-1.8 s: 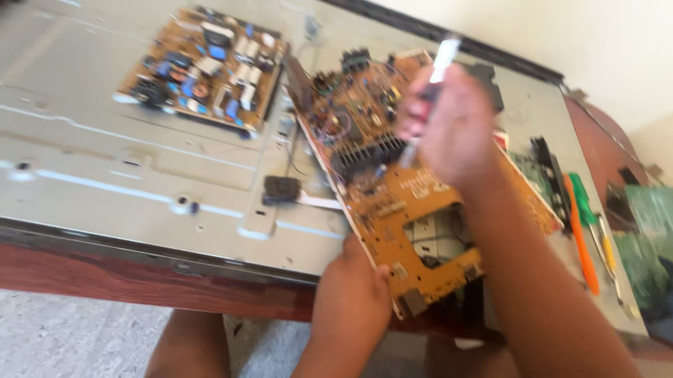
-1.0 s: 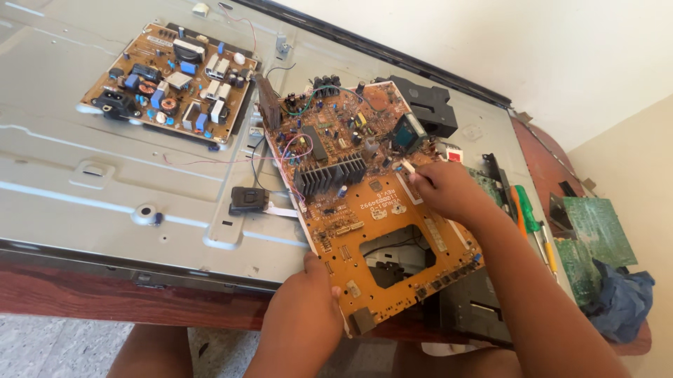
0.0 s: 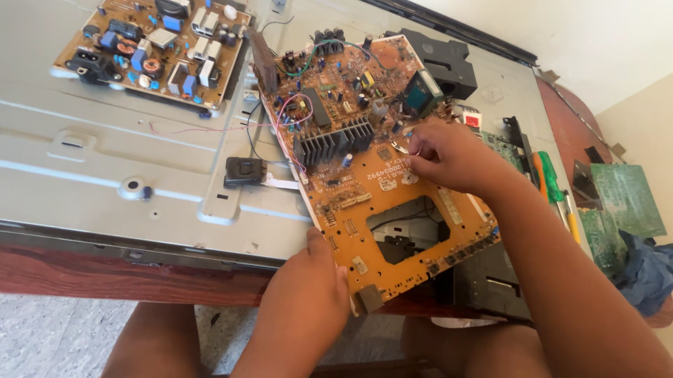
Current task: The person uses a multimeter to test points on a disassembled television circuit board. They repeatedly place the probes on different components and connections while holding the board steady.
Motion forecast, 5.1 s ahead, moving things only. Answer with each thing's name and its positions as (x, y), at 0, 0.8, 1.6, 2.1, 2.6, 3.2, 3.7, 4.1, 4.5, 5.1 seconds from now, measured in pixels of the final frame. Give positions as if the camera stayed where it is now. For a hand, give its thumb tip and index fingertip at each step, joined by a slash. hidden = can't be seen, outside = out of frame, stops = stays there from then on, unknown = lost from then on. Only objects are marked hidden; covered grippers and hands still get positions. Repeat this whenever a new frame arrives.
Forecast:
slim metal pry tool with dark grip: (413, 153) (404, 145) (402, 148) (400, 146) (405, 145) (410, 143) (412, 145) (411, 140) (404, 134) (399, 133)
left hand: (343, 272)/(315, 231) (345, 264)/(317, 226) (345, 263)/(316, 227) (345, 264)/(315, 230) (345, 268)/(329, 253) (343, 265)/(327, 248) (343, 263)/(328, 245) (342, 263)/(327, 244) (346, 265)/(327, 248) (335, 269)/(327, 257)
right hand: (410, 164)/(418, 159) (407, 151)/(415, 149) (400, 154)/(406, 153) (405, 150)/(409, 150) (405, 152)/(409, 151) (410, 148)/(417, 149) (410, 152)/(420, 152) (413, 147)/(415, 147) (407, 139)/(419, 140) (394, 137)/(403, 142)

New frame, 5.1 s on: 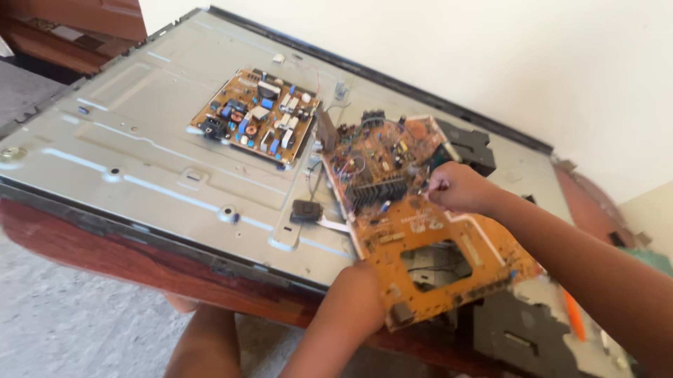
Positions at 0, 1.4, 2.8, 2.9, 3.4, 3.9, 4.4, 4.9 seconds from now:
slim metal pry tool with dark grip: (432, 191) (458, 209) (453, 186) (452, 183) (449, 185) (461, 198) stops
left hand: (377, 293)/(370, 284) (385, 288)/(368, 274) (396, 289)/(370, 273) (396, 288)/(370, 272) (395, 285)/(370, 269) (396, 287)/(370, 269) (399, 284)/(382, 273) (396, 281)/(379, 271)
right hand: (428, 194)/(435, 197) (464, 204)/(450, 209) (460, 178)/(458, 190) (460, 178)/(458, 188) (460, 182)/(464, 189) (460, 192)/(460, 203) (459, 213)/(456, 185) (484, 185)/(489, 167)

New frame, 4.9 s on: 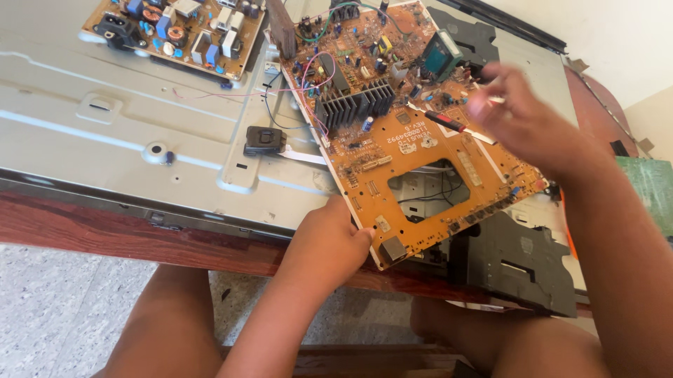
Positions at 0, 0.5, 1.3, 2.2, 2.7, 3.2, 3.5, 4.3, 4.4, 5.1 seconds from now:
slim metal pry tool with dark grip: (447, 123) (418, 115) (428, 114) (420, 104) (415, 109) (419, 101) (417, 105) (413, 114) (417, 111) (415, 121)
left hand: (368, 230)/(349, 218) (368, 234)/(346, 222) (369, 233)/(343, 218) (367, 232)/(340, 218) (366, 235)/(342, 217) (362, 235)/(348, 223) (368, 238)/(364, 228) (360, 237)/(358, 224) stops
right hand: (483, 100)/(490, 75) (417, 103)/(426, 66) (422, 122)/(431, 124) (431, 115)/(433, 128) (418, 119)/(422, 130) (425, 114)/(421, 126) (398, 108)/(398, 117) (415, 120)/(418, 128) (419, 120)/(422, 124) (409, 118)/(419, 125)

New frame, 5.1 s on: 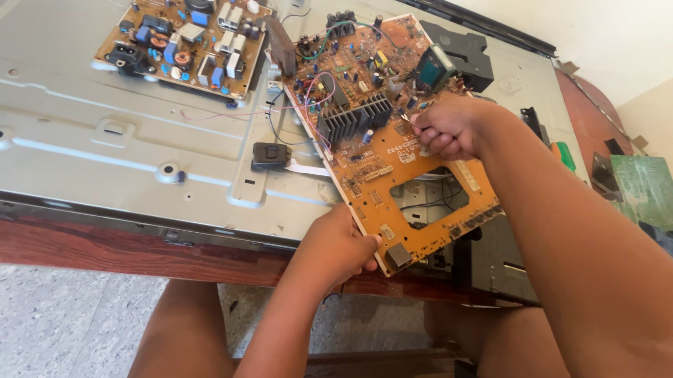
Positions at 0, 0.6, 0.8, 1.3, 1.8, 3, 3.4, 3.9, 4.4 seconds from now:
slim metal pry tool with dark grip: (417, 125) (408, 122) (411, 124) (405, 113) (423, 111) (420, 114) (451, 106) (422, 112) (425, 109)
left hand: (376, 238)/(368, 226) (376, 241)/(365, 230) (376, 248)/(364, 240) (371, 243)/(362, 232) (374, 241)/(358, 232) (376, 241)/(353, 229) (375, 236)/(349, 219) (373, 241)/(351, 232) (379, 239)/(355, 232)
right hand: (412, 123)/(422, 129) (409, 122)/(407, 133) (413, 126)/(426, 130) (420, 130)/(419, 116) (449, 133)/(431, 113) (453, 131)/(416, 105) (434, 114)/(432, 107) (436, 122)/(437, 115) (426, 112)/(441, 128)

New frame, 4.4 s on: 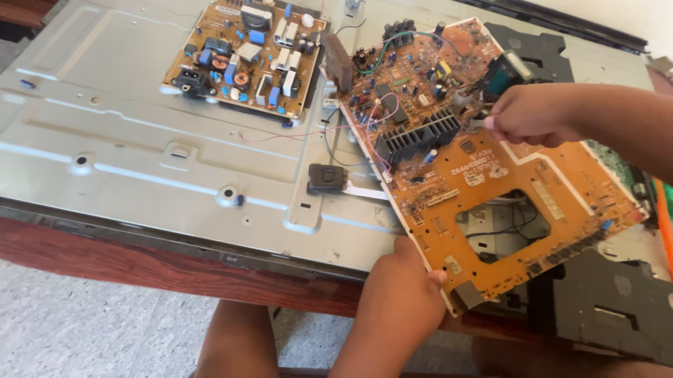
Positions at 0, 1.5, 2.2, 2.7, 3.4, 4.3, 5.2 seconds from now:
large orange circuit board: (461, 158) (458, 159) (457, 160) (454, 161) (453, 161) (448, 166) (454, 161)
slim metal pry tool with dark grip: (490, 124) (484, 126) (485, 134) (527, 129) (480, 120) (477, 135) (561, 105)
right hand: (490, 128)/(509, 146) (501, 151)/(498, 143) (490, 150)/(491, 148) (504, 149)/(503, 138) (498, 145)/(495, 142) (472, 138)/(472, 151) (555, 127)/(547, 124)

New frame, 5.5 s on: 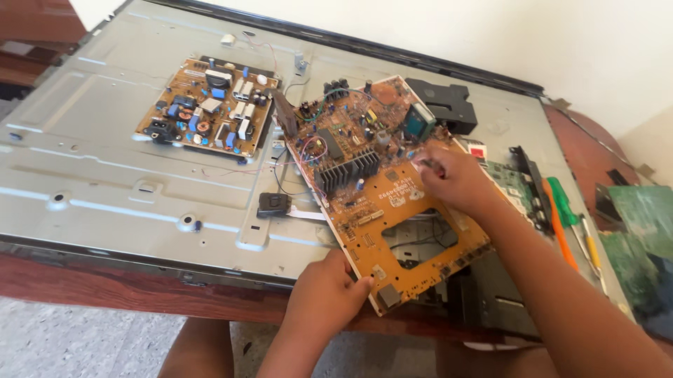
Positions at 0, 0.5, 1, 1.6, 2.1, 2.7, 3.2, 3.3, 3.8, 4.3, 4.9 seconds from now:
slim metal pry tool with dark grip: (431, 165) (408, 153) (410, 145) (401, 152) (406, 159) (404, 161) (406, 165) (405, 163) (409, 178) (408, 169) (454, 140)
right hand: (423, 168)/(422, 159) (402, 164)/(405, 161) (398, 160)/(400, 154) (392, 167)/(395, 151) (401, 161)/(393, 152) (412, 158)/(403, 154) (409, 167)/(400, 156) (407, 166)/(399, 155) (413, 172)/(410, 160) (403, 166)/(411, 163) (441, 163)/(444, 149)

